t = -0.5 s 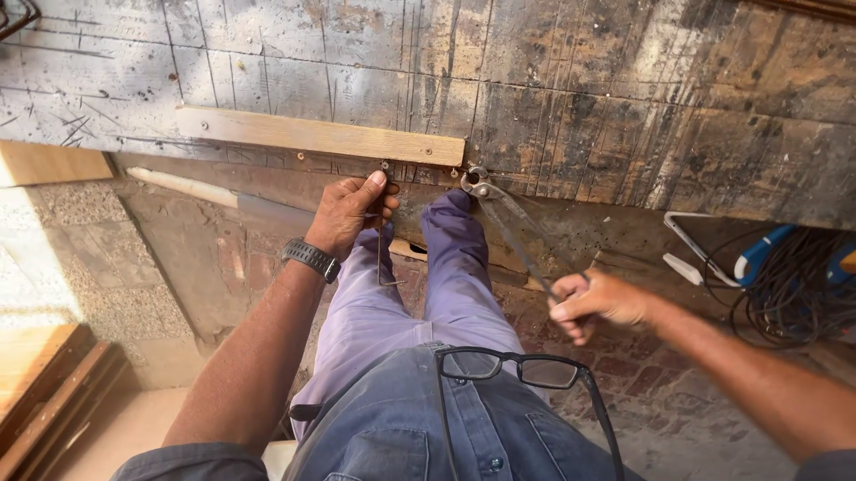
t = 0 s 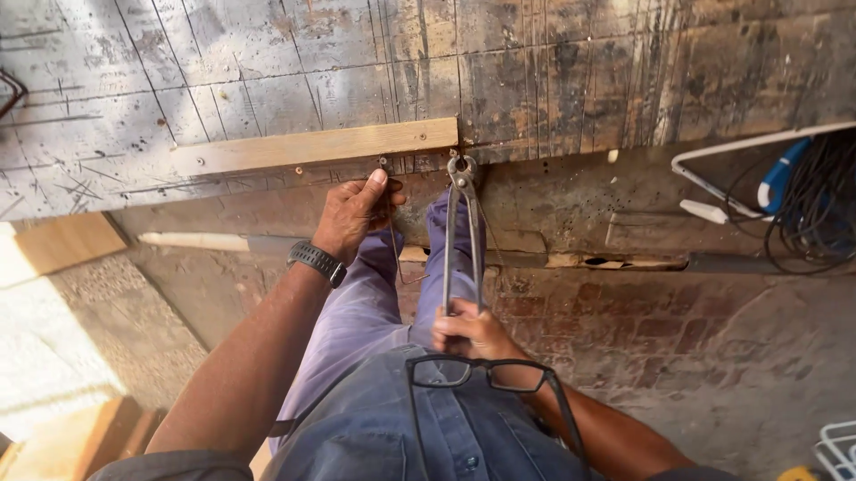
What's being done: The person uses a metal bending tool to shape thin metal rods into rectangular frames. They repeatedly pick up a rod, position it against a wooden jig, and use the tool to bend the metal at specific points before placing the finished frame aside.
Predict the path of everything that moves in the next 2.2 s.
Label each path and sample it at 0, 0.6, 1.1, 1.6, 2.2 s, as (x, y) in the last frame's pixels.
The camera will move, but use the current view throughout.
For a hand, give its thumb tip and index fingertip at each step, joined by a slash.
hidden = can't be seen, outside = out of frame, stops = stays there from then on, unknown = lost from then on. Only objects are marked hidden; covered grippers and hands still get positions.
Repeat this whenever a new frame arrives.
long metal pincers: (463, 224) (429, 225) (422, 223) (489, 247) (541, 230)
left hand: (387, 171)/(398, 190) (386, 169)/(401, 188) (388, 170)/(401, 192) (387, 171)/(400, 192) (397, 189)/(405, 196)
right hand: (436, 323)/(438, 319) (367, 295)/(371, 294) (358, 288)/(358, 285) (447, 335)/(442, 323) (472, 296)/(476, 295)

